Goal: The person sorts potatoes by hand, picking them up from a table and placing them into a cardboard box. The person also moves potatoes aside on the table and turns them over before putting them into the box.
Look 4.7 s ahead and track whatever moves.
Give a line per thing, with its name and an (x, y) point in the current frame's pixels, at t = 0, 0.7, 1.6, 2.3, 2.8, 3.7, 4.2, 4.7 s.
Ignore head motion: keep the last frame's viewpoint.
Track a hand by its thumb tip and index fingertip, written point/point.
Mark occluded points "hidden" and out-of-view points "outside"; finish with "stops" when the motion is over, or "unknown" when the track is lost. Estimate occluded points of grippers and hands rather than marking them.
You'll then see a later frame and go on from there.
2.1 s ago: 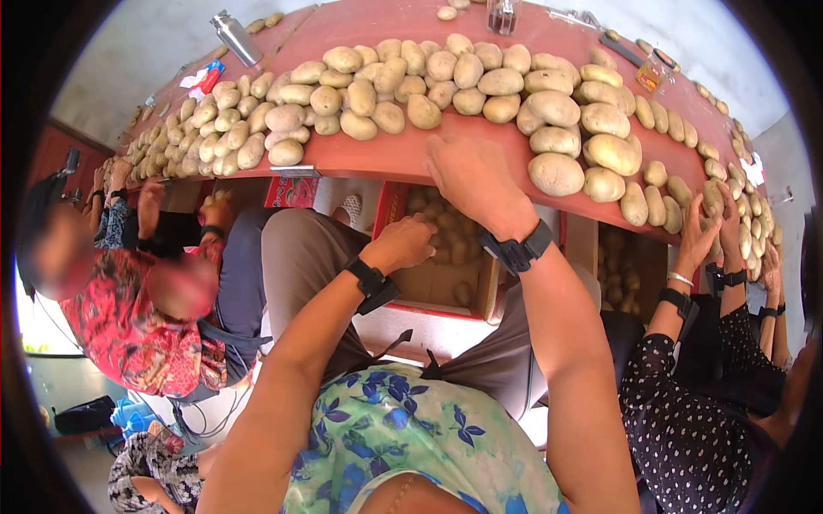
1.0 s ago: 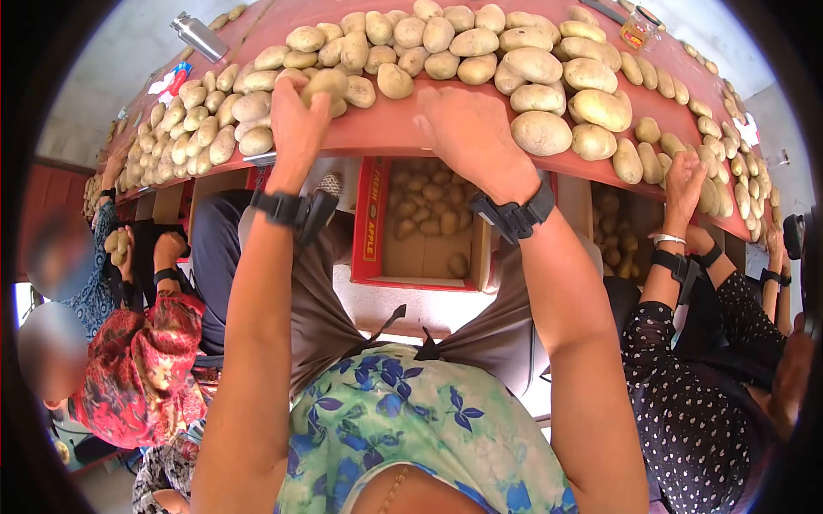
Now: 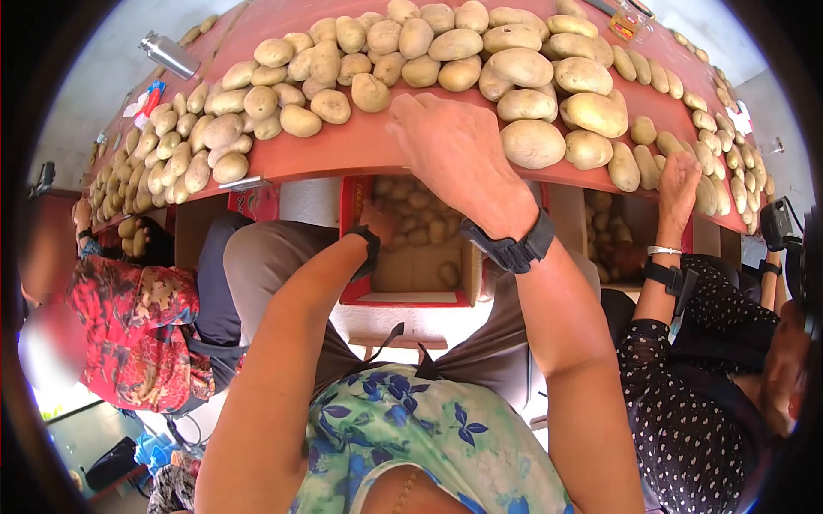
small yellow potato: (300, 121) (290, 123) (320, 135) (334, 154) (406, 223) hidden hidden hidden
small spotted potato: (331, 107) (331, 107) (315, 111) (341, 138) (395, 213) (437, 212) hidden hidden
pale oblong potato: (370, 93) (360, 92) (362, 84) (342, 97) (338, 108) (339, 99) stops
left hand: (389, 224)/(390, 217) (308, 164)/(296, 153) (293, 146)/(291, 125) (305, 175)/(313, 143) (312, 115)/(313, 137) (319, 154)/(323, 142) (304, 131)/(303, 129) (274, 105)/(272, 113)
right hand: (400, 125)/(413, 121) (352, 149)/(356, 128) (324, 122)/(318, 98) (344, 158)/(332, 115) (391, 212)/(389, 212) (440, 203)/(438, 203) (391, 215)/(390, 216) (401, 185)/(407, 179)

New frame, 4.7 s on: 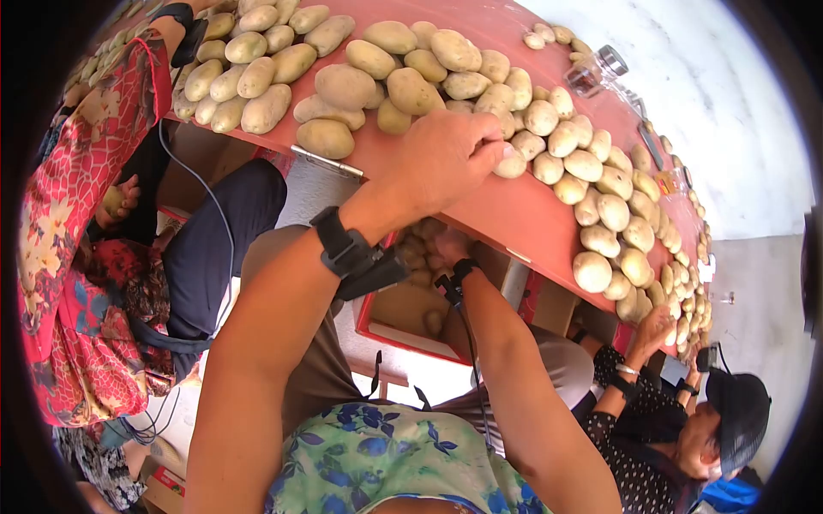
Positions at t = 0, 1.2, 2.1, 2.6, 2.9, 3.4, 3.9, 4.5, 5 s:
pale oblong potato: (509, 162) (509, 162) (477, 226) hidden hidden hidden hidden hidden hidden
tan oval potato: (495, 102) (495, 102) (495, 102) (495, 102) (495, 102) (495, 102) (507, 120) hidden hidden
left hand: (505, 148)/(484, 146) (431, 181)/(421, 174) (433, 175)/(423, 161) (441, 178)/(429, 165) (433, 186)/(422, 172) (432, 182)/(426, 178) (417, 165)/(414, 169) (415, 174)/(414, 175) (426, 180)/(414, 170)
right hand: (435, 230)/(439, 225) (451, 257)/(443, 240) (497, 204)/(462, 207) (442, 246)/(427, 247) (396, 282)/(386, 284) (499, 141)/(521, 115) (494, 117)/(516, 100) (444, 240)/(441, 237) (425, 264)/(419, 264)

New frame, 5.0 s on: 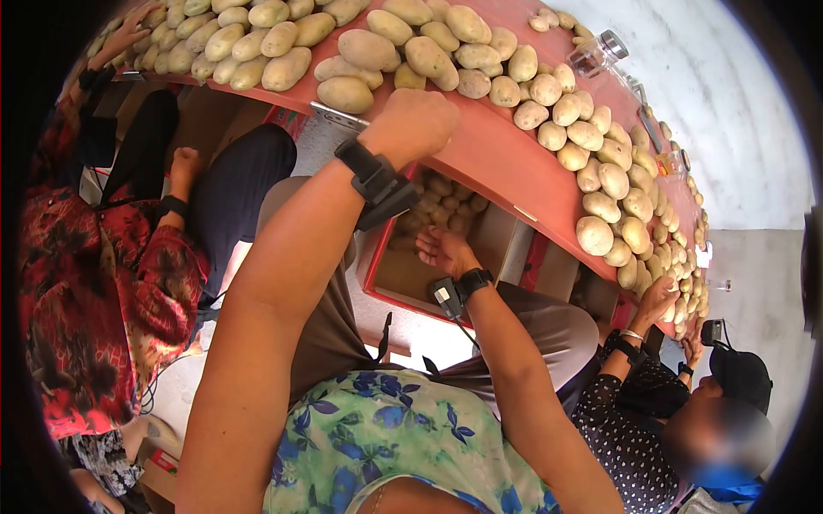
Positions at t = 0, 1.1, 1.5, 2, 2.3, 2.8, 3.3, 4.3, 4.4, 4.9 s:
golden oval potato: (426, 57) (426, 57) (426, 57) (426, 57) (426, 57) (443, 89) (458, 228) hidden hidden hidden
large pinkish potato: (366, 49) (366, 49) (366, 49) (366, 49) hidden hidden hidden (373, 50) (378, 79) (407, 220)
left hand: (440, 135)/(429, 127) (443, 127)/(436, 128) (440, 126)/(436, 127) (445, 58)/(445, 46) (388, 59)/(380, 21) (379, 64)/(382, 40) (386, 56)/(380, 48) (355, 6)/(356, 12) (358, 2)/(357, 15) (378, 7)/(360, 9)
right hand: (431, 227)/(425, 228) (430, 192)/(434, 183) (420, 209)/(424, 202) (409, 228)/(402, 213) (442, 87)/(460, 58) (447, 98)/(442, 80) (469, 236)/(456, 239) (362, 66)/(384, 33) (354, 64)/(379, 35) (422, 212)/(401, 208)

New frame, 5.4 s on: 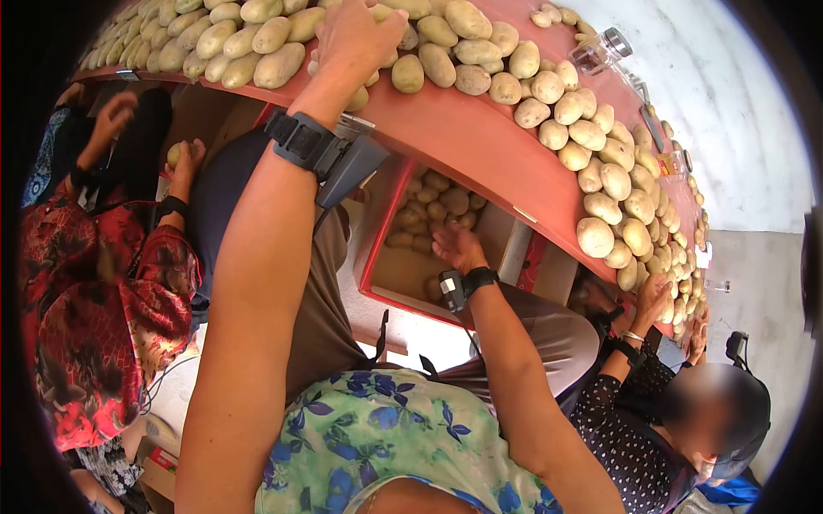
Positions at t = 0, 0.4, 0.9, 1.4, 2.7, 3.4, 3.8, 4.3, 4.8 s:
small greenish-yellow potato: (408, 73) (408, 73) (401, 75) (439, 176) hidden hidden hidden hidden hidden
pair of yellow potatoes: (453, 26) (453, 26) (453, 26) (453, 26) (453, 26) (437, 199) (439, 227) hidden hidden
long yellow potato: (390, 18) (384, 20) (389, 21) (372, 11) (389, 21) (397, 25) (401, 30) (407, 33) (396, 25)
left hand: (386, 14)/(365, 5) outside (377, 26)/(370, 14) (402, 33)/(384, 18) (383, 42)/(378, 13) (394, 38)/(380, 13) (407, 35)/(392, 9) (416, 38)/(404, 13) (395, 37)/(389, 17)
right hand: (453, 221)/(444, 224) (393, 212)/(386, 213) (394, 95)/(406, 57) (463, 173)/(440, 150) (442, 45)/(464, 5) (469, 190)/(427, 182) (452, 216)/(446, 216) (443, 219)/(436, 221) (425, 204)/(415, 206)

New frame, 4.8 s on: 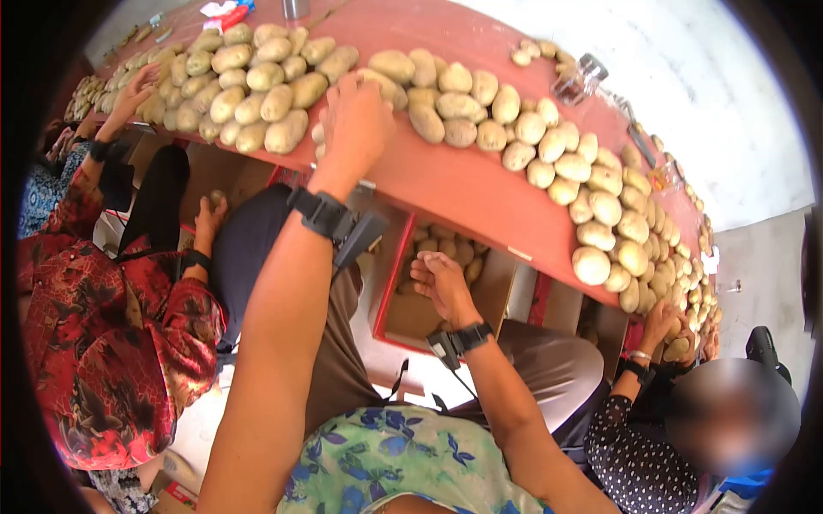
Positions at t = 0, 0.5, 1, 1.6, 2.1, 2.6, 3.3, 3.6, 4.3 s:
long tan potato: (426, 122) (426, 122) hidden hidden (425, 202) (448, 213) (485, 221) (483, 216) (508, 207)
blemished oblong potato: (458, 105) (451, 105) hidden hidden hidden (468, 188) (487, 191) (495, 192) hidden
round tan potato: (460, 132) hidden hidden hidden hidden (480, 163) (483, 144) stops
left hand: (383, 105)/(375, 85) (399, 120)/(393, 113) (412, 128)/(406, 126) (425, 138)/(418, 126) (449, 179)/(450, 171) (461, 165)/(453, 153) (481, 199)/(490, 180) (473, 181)/(479, 155) (474, 200)/(474, 172)
right hand: (427, 254)/(419, 256) (442, 123)/(457, 96) (426, 145)/(422, 120) (416, 157)/(412, 124) (424, 209)/(414, 167) (463, 230)/(462, 178) (499, 242)/(509, 203) (495, 234)/(502, 198) (502, 226)/(520, 185)

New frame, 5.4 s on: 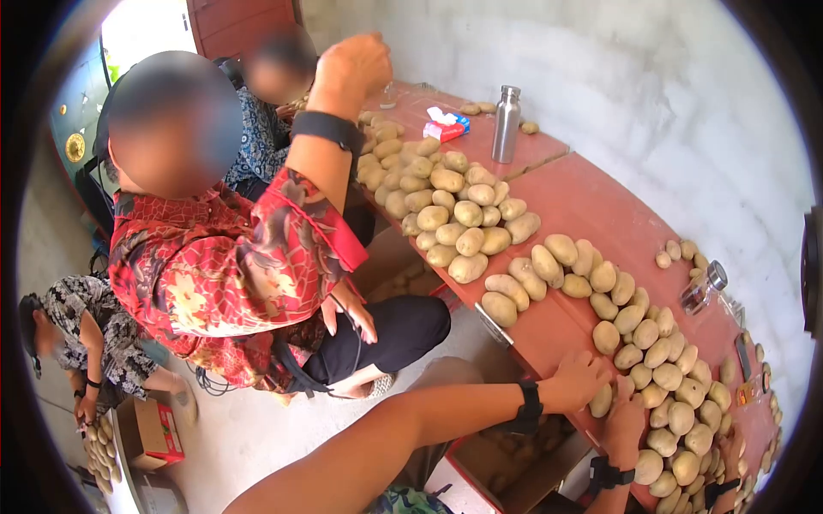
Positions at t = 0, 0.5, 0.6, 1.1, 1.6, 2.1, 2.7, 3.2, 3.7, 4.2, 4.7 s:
long tan potato: (601, 398) (595, 404) (594, 399) (588, 383) (575, 419) (516, 444) (494, 459) hidden hidden hidden hidden
blemished oblong potato: hidden (613, 398) (619, 407) (558, 433) hidden hidden hidden hidden hidden hidden hidden
left hand: (577, 406)/(604, 373) (584, 420)/(602, 386) (580, 409)/(597, 378) (576, 399)/(591, 363) (553, 420)/(586, 405) (597, 379)/(586, 370) (583, 403)/(586, 392) (582, 380)/(581, 371) (581, 380)/(586, 368) (604, 371)/(627, 338) (619, 365)/(625, 337)
right hand: (616, 404)/(623, 380) (610, 410)/(621, 382) (613, 419)/(624, 392) (557, 425)/(554, 423) (586, 420)/(564, 402) (521, 440)/(519, 435) (507, 443)/(496, 446) (501, 437)/(500, 437) (507, 442)/(509, 432) (532, 436)/(546, 423) (521, 454)/(534, 445)

